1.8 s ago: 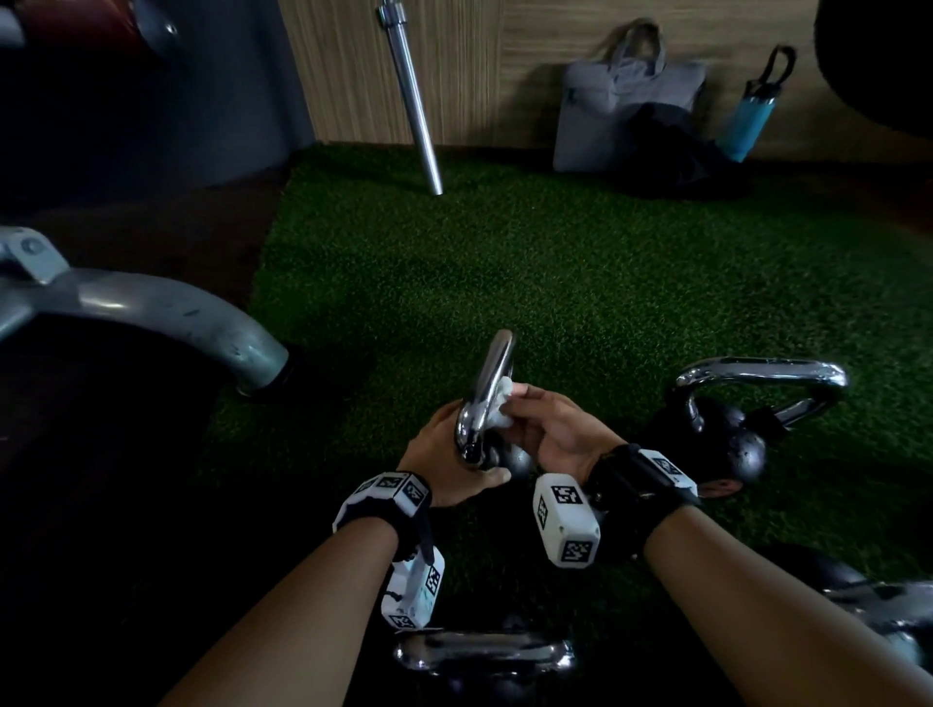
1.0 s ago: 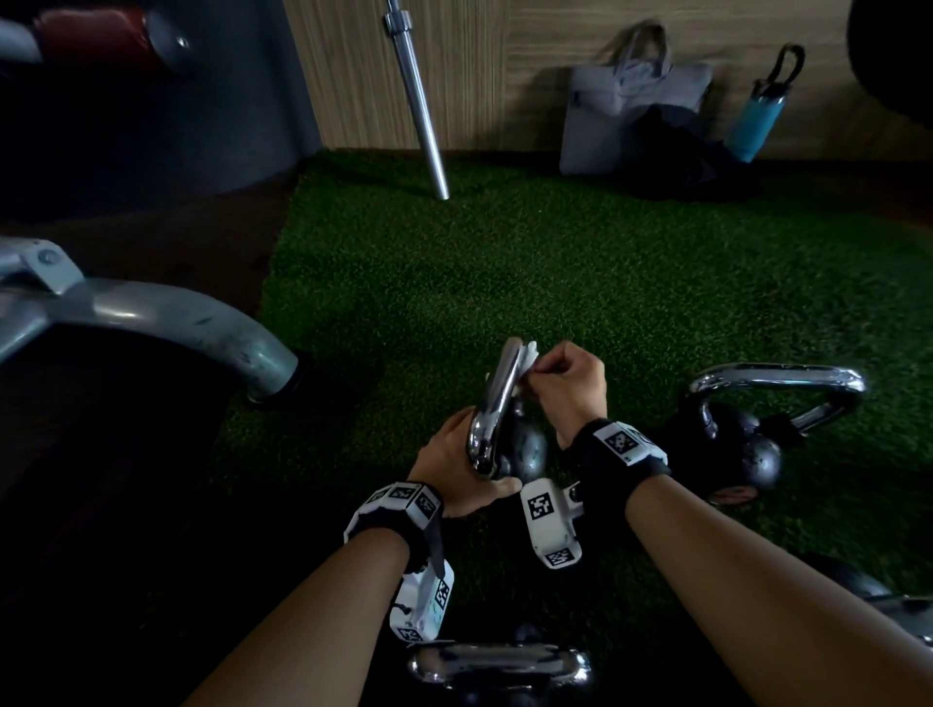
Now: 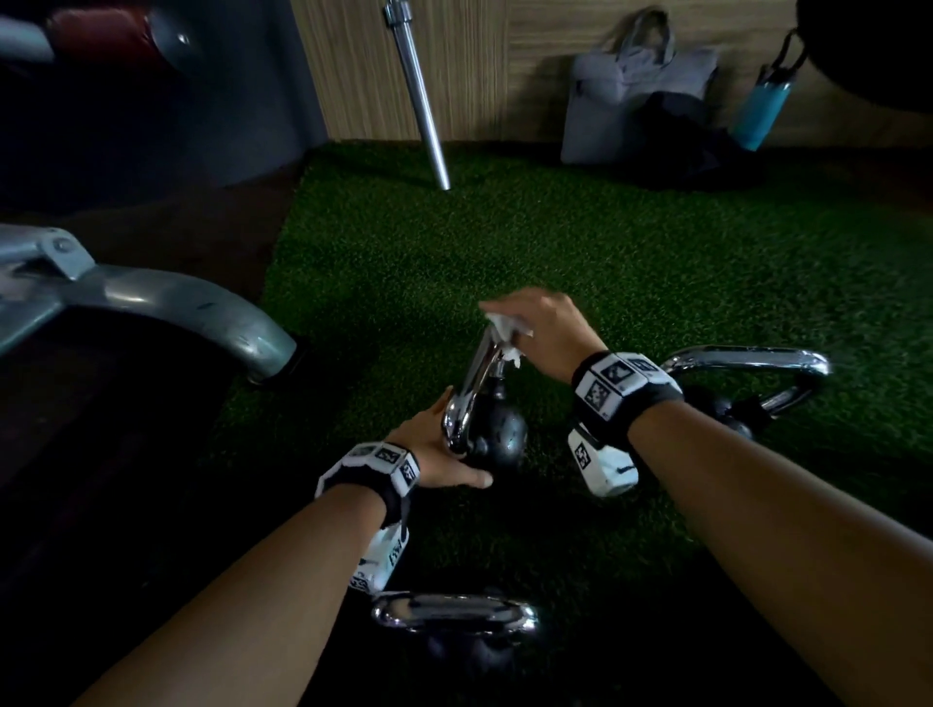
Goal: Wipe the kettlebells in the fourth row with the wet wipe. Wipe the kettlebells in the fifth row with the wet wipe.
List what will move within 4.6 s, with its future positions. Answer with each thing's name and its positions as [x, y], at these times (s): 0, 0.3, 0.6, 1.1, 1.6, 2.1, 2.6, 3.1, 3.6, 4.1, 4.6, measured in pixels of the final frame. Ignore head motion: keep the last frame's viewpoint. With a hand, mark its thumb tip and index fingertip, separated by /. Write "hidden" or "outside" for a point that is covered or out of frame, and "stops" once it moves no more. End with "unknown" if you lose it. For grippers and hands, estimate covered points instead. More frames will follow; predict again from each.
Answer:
white wet wipe: [506, 332] [505, 357] [521, 366] [536, 385] [826, 433] outside [850, 371] [844, 333] [758, 360] [792, 356] [813, 390]
small black kettlebell with chrome handle: [485, 408] [487, 411] [481, 412] [476, 410] [456, 399] stops
small black kettlebell with chrome handle: [729, 396] [729, 396] [729, 396] [729, 396] [729, 396] [729, 396] [729, 396] [729, 396] [727, 417] [739, 422] [748, 424]
left hand: [501, 484]/[481, 420] [485, 429]/[459, 394] [446, 405]/[454, 374] [439, 403]/[442, 332] [608, 452]/[617, 411] [717, 509]/[709, 449] [680, 449]/[669, 415] [661, 446]/[629, 412] [744, 456]/[627, 402] [728, 451]/[636, 401] [645, 450]/[616, 414]
right hand: [517, 331]/[489, 313] [515, 340]/[483, 338] [541, 346]/[515, 358] [551, 384]/[527, 377] [825, 428]/[828, 421] outside [869, 365]/[846, 353] [859, 335]/[844, 323] [771, 355]/[753, 344] [832, 354]/[816, 361] [813, 395]/[816, 408]

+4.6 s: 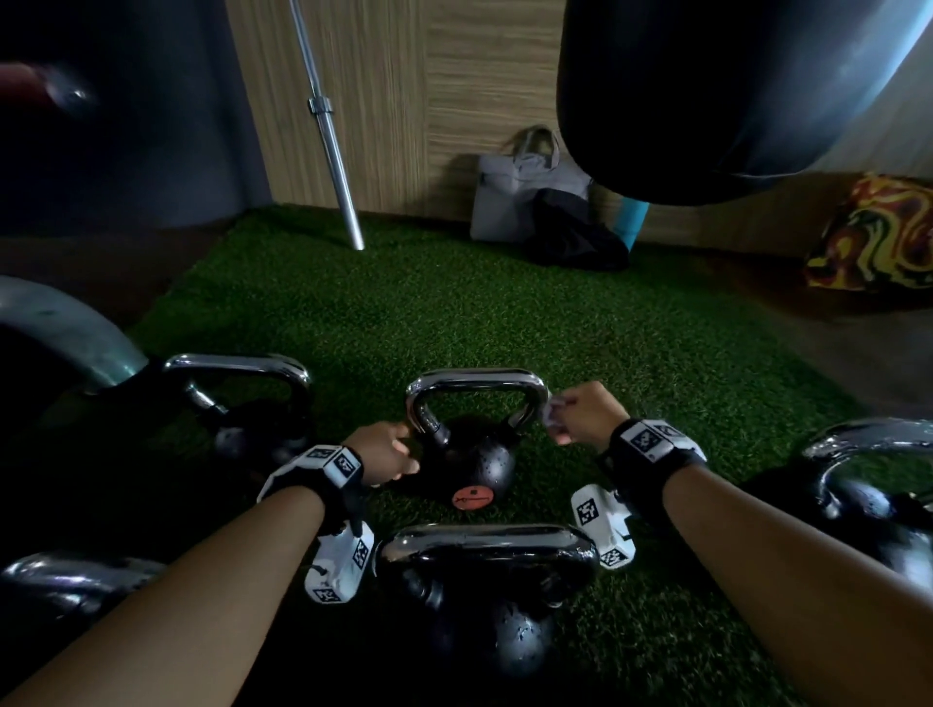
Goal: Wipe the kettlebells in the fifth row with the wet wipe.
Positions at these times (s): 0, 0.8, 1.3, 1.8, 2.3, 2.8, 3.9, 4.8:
white wet wipe: [553, 414] [495, 316] [471, 355] [434, 373] [404, 414] [422, 424] [464, 395] [482, 398]
small black kettlebell with chrome handle: [475, 436] [475, 436] [475, 436] [479, 434] [477, 435] [479, 433] [488, 438] [495, 438]
left hand: [414, 466]/[406, 435] [479, 302]/[491, 312] [467, 350]/[466, 343] [436, 367]/[439, 358] [406, 414]/[402, 400] [434, 404]/[429, 416] [459, 392]/[459, 389] [476, 392]/[475, 385]
right hand: [558, 421]/[549, 428] [501, 324]/[517, 296] [559, 372]/[550, 359] [494, 437]/[498, 426] [493, 438]/[503, 432] [522, 466]/[528, 449] [482, 448]/[480, 428] [488, 450]/[484, 429]

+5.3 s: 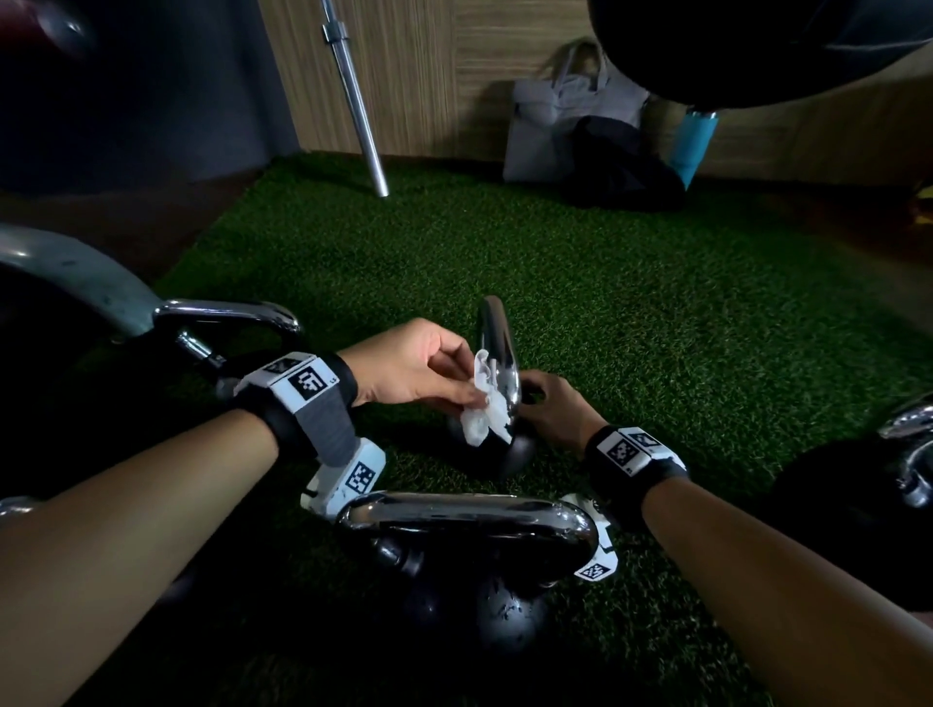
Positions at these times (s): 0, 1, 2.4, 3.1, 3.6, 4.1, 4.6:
white wet wipe: [485, 402] [459, 285] [531, 345] [518, 316] [505, 310] [480, 339] [477, 394]
small black kettlebell with chrome handle: [496, 396] [495, 396] [491, 391] [492, 383] [492, 386] [490, 383] [483, 378]
left hand: [483, 405]/[478, 385] [445, 289]/[438, 273] [500, 444]/[497, 388] [512, 455]/[511, 400] [506, 447]/[497, 374] [507, 431]/[497, 378] [503, 430]/[508, 382]
right hand: [492, 406]/[499, 385] [496, 298]/[495, 260] [530, 349]/[540, 345] [520, 328]/[525, 312] [517, 308]/[504, 296] [487, 342]/[485, 326] [488, 395]/[485, 385]

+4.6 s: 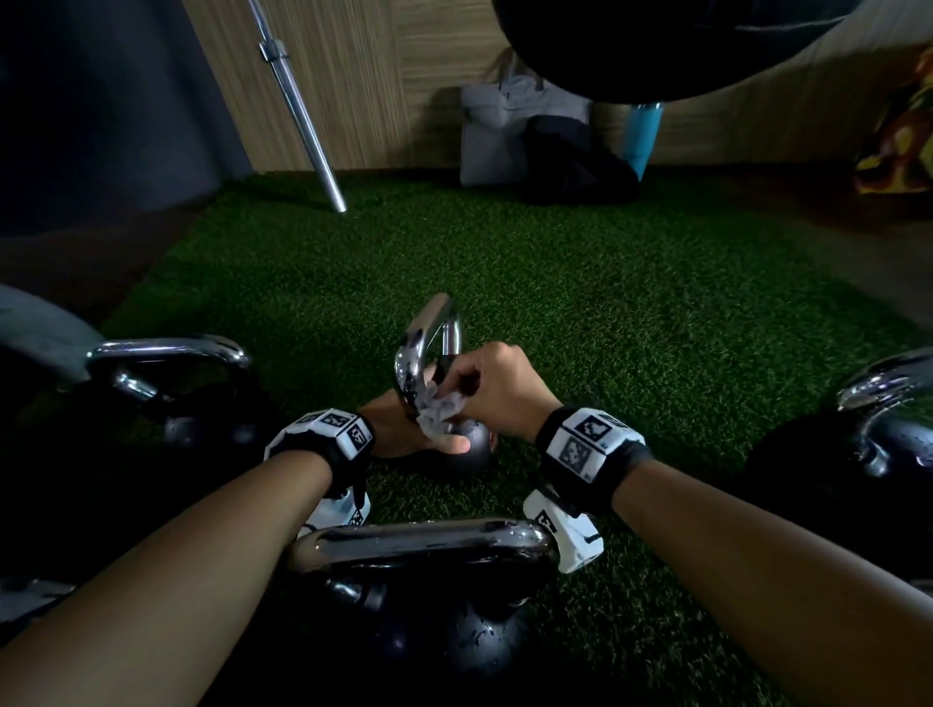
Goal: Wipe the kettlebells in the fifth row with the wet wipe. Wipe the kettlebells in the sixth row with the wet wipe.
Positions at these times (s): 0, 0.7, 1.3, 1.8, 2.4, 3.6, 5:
white wet wipe: [436, 408] [442, 391] [453, 357] [469, 329] [471, 327] [481, 331] [449, 523]
small black kettlebell with chrome handle: [442, 391] [450, 402] [449, 398] [447, 397] [447, 394] [441, 399] [399, 424]
medium black kettlebell with chrome handle: [437, 602] [437, 602] [437, 602] [437, 602] [437, 602] [437, 602] [417, 621]
left hand: [469, 441]/[471, 391] [473, 458]/[481, 387] [468, 464]/[472, 405] [462, 465]/[458, 402] [461, 466]/[463, 448] [387, 404]/[408, 346] [370, 689]/[392, 556]
right hand: [448, 408]/[443, 398] [441, 416]/[425, 395] [452, 369]/[479, 357] [465, 340]/[485, 344] [474, 326]/[476, 345] [482, 328]/[481, 331] [460, 503]/[432, 489]

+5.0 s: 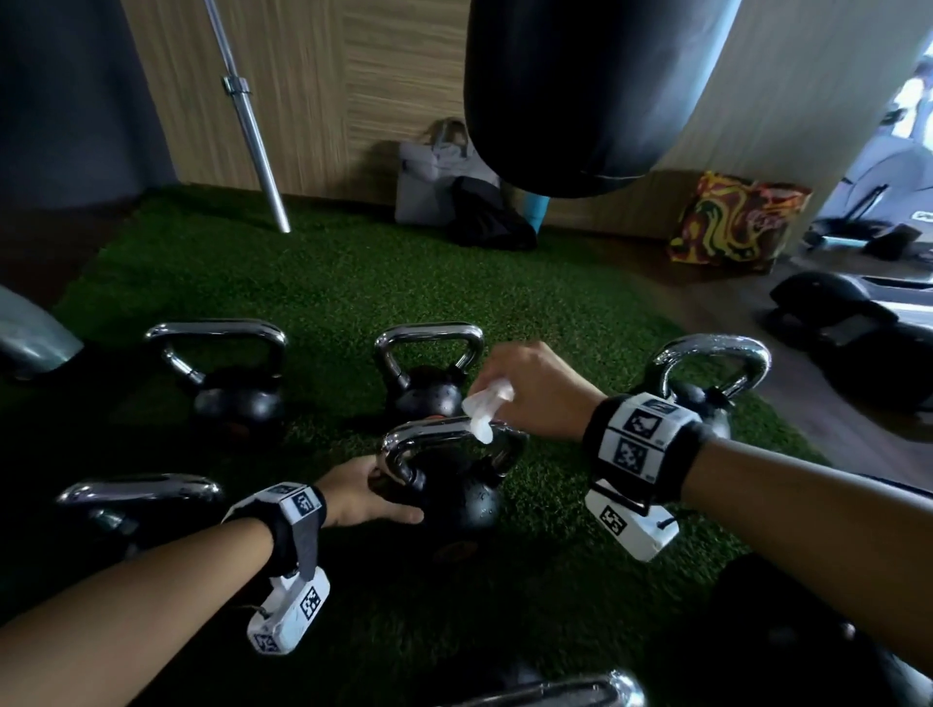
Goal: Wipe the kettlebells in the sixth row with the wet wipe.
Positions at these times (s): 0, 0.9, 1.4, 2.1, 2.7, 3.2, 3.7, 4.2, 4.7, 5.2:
white wet wipe: [485, 408] [530, 425] [531, 449] [502, 474] [444, 433] [449, 435] [395, 441] [385, 487] [401, 488] [422, 425]
left hand: [429, 519]/[410, 473] [434, 517]/[418, 477] [441, 513]/[420, 473] [445, 453]/[468, 462] [440, 408]/[442, 401] [457, 420]/[462, 421] [390, 436]/[396, 415] [382, 488]/[395, 471] [409, 484]/[402, 489] [430, 424]/[421, 415]
right hand: [492, 396]/[475, 393] [533, 416]/[525, 427] [541, 465]/[532, 458] [519, 477]/[501, 460] [497, 434]/[496, 390] [475, 492]/[489, 475] [479, 488]/[487, 476] [479, 494]/[468, 453] [472, 508]/[465, 451] [483, 534]/[463, 514]

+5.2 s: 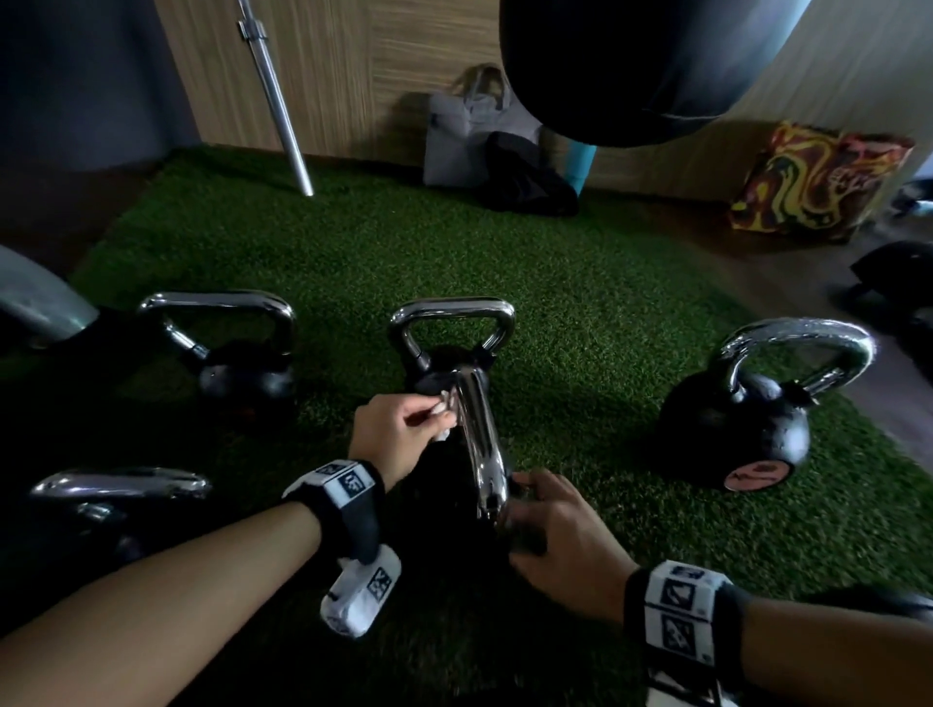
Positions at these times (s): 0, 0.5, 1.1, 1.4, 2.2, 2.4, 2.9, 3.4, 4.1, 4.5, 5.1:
white wet wipe: [442, 415] [452, 418] [458, 394] [469, 451] [469, 547] [462, 545] [447, 415] [478, 398] [523, 422] [491, 429] [493, 371]
left hand: [451, 415]/[440, 403] [447, 411]/[443, 399] [455, 394]/[452, 377] [463, 447]/[464, 438] [469, 541]/[482, 524] [460, 536]/[475, 521] [431, 425]/[439, 395] [438, 448]/[426, 406] [490, 523]/[477, 431] [488, 557]/[476, 433] [478, 525]/[466, 431]
right hand: [507, 548]/[485, 522] [446, 476]/[465, 435] [447, 476]/[466, 433] unknown

